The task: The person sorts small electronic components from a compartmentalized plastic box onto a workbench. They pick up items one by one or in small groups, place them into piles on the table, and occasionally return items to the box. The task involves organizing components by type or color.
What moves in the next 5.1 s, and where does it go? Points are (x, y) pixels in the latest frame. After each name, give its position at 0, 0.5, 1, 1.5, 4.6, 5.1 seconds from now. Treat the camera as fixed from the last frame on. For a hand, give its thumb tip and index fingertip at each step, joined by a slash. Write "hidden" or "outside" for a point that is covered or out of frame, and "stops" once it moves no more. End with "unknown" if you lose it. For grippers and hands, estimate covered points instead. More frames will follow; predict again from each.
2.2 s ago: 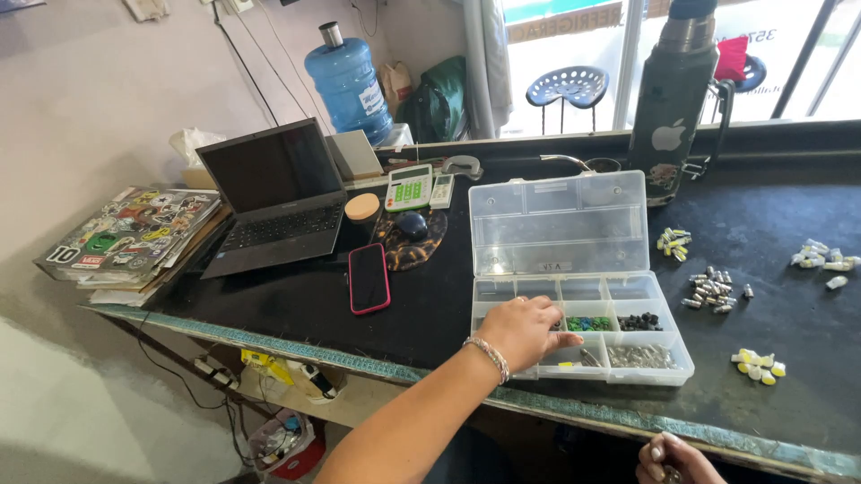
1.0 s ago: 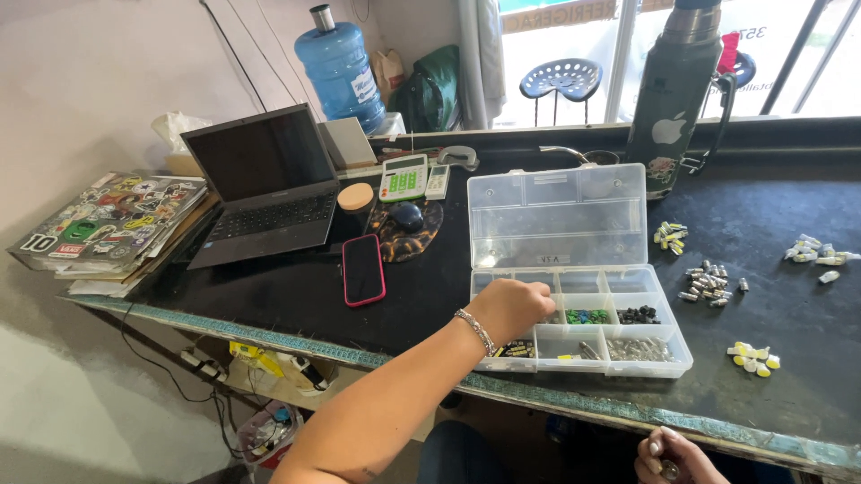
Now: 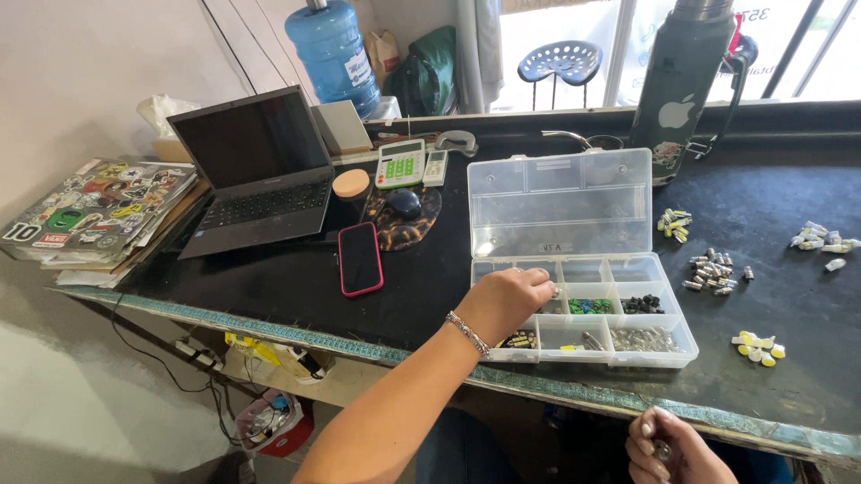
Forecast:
handful of large metal-base bulbs: (662, 449) (636, 328) (702, 348) outside hidden hidden
left hand: (518, 295)/(537, 297) (581, 306)/(602, 297) (723, 373)/(746, 369) (761, 429)/(795, 438) (531, 308)/(528, 302) (499, 282)/(501, 278)
right hand: (659, 409)/(649, 432) (651, 301)/(638, 313) (723, 324)/(698, 341) outside unknown

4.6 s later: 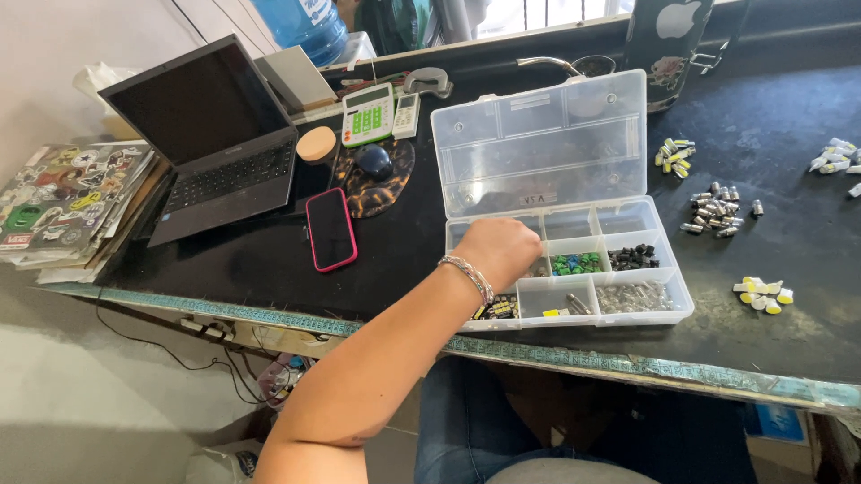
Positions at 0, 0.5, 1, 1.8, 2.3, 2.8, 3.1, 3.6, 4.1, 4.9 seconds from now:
small silver LED bulb: hidden (484, 256) (424, 262) stops
few metal-base bulbs: hidden (532, 274) (532, 274) (532, 274) (532, 256) (532, 237) (515, 265) hidden hidden outside
left hand: (523, 269)/(519, 263) (481, 250)/(484, 245) (415, 261)/(418, 255) (382, 262)/(387, 245) (391, 260)/(392, 244) (393, 261)/(393, 246) (393, 260)/(392, 245) (392, 259)/(394, 250) (397, 258)/(397, 253) (512, 260)/(521, 270)

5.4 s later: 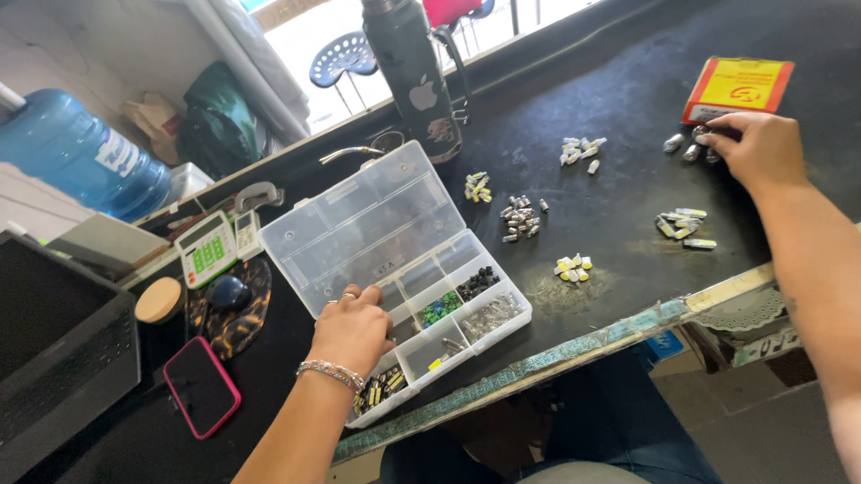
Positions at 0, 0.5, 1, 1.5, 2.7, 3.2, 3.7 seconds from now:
single metal-base bulb: (392, 339) (392, 339) (392, 339) (392, 339) (392, 339) (406, 318) (392, 308)
left hand: (392, 348)/(380, 345) (387, 337)/(385, 335) (464, 316)/(462, 303) (394, 323)/(392, 317) (414, 333)/(414, 319) (409, 331)/(411, 318) (403, 315)/(397, 310)
right hand: (699, 138)/(711, 121) (733, 115)/(732, 122) (520, 322)/(513, 265) (619, 204)/(610, 177) unknown

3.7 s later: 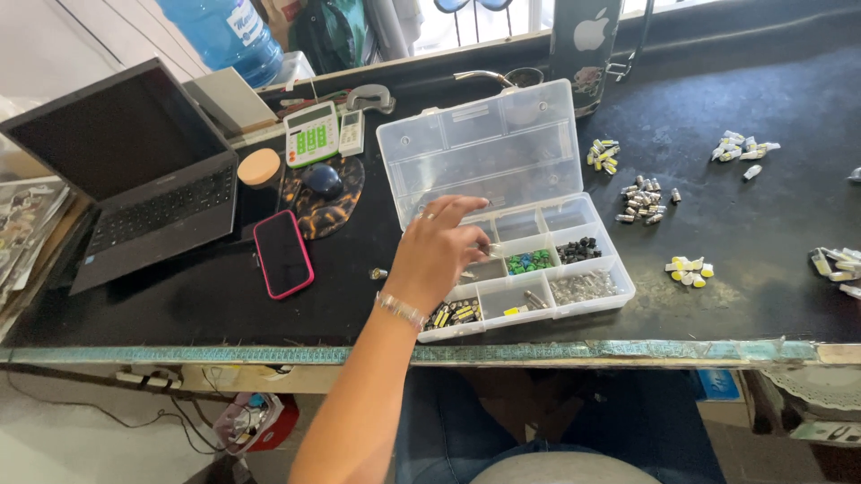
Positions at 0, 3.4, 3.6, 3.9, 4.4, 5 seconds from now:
clear plastic compartment box: (498, 216) (518, 223) (519, 225) (514, 239) stops
left hand: (492, 262)/(487, 255) (413, 307)/(426, 286) (412, 316)/(426, 288) (409, 334)/(416, 289) (405, 341)/(415, 295) (406, 344)/(421, 301)

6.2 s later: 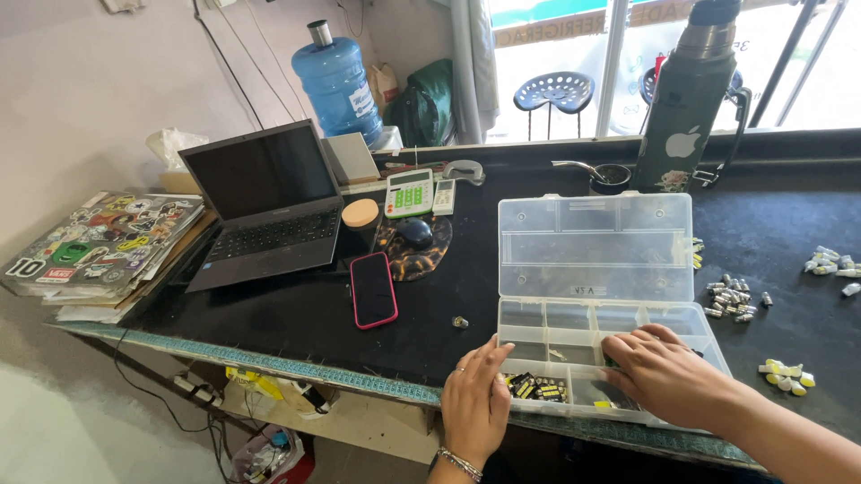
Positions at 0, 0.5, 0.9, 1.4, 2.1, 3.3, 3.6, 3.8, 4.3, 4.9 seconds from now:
bunch of green and blue bulbs: (612, 358) (673, 353) (726, 349) (796, 343) (852, 351) (846, 341) stops
right hand: (602, 375)/(615, 368) (604, 357)/(627, 369) (603, 346)/(628, 356) (791, 347)/(776, 333) (818, 324)/(826, 325) outside outside outside outside outside/(837, 296)

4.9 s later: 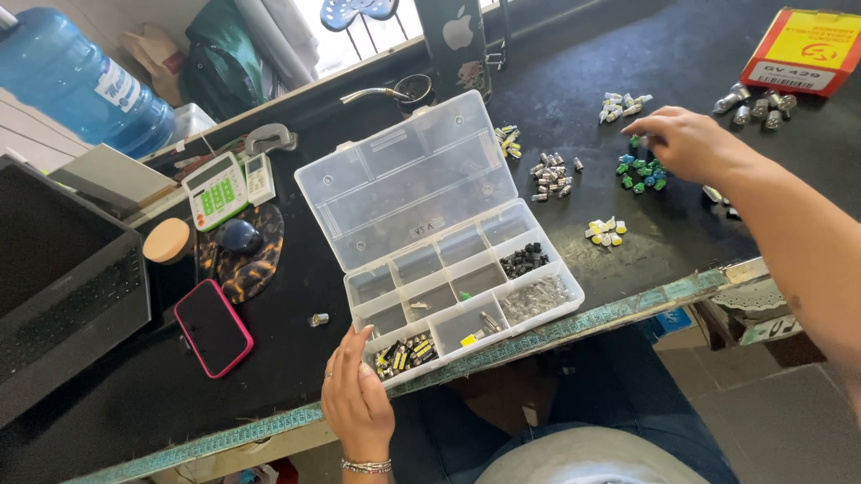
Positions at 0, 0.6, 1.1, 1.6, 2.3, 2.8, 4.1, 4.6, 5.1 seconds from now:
small green bulb: (465, 296) (465, 296) (465, 296) (466, 296) (466, 296) (551, 198) hidden hidden hidden
left hand: (361, 367)/(371, 330) (363, 369)/(368, 330) (359, 367)/(366, 329) (357, 367)/(367, 329) (360, 367)/(368, 329) (361, 368)/(368, 330) (354, 359)/(369, 331) (384, 406)/(374, 381) (372, 358)/(373, 337)
right hand: (654, 142)/(628, 133) (591, 202)/(567, 196) (461, 329)/(470, 300) (459, 323)/(477, 299) (459, 320)/(477, 308) (552, 214)/(536, 199) (693, 290)/(686, 275) unknown

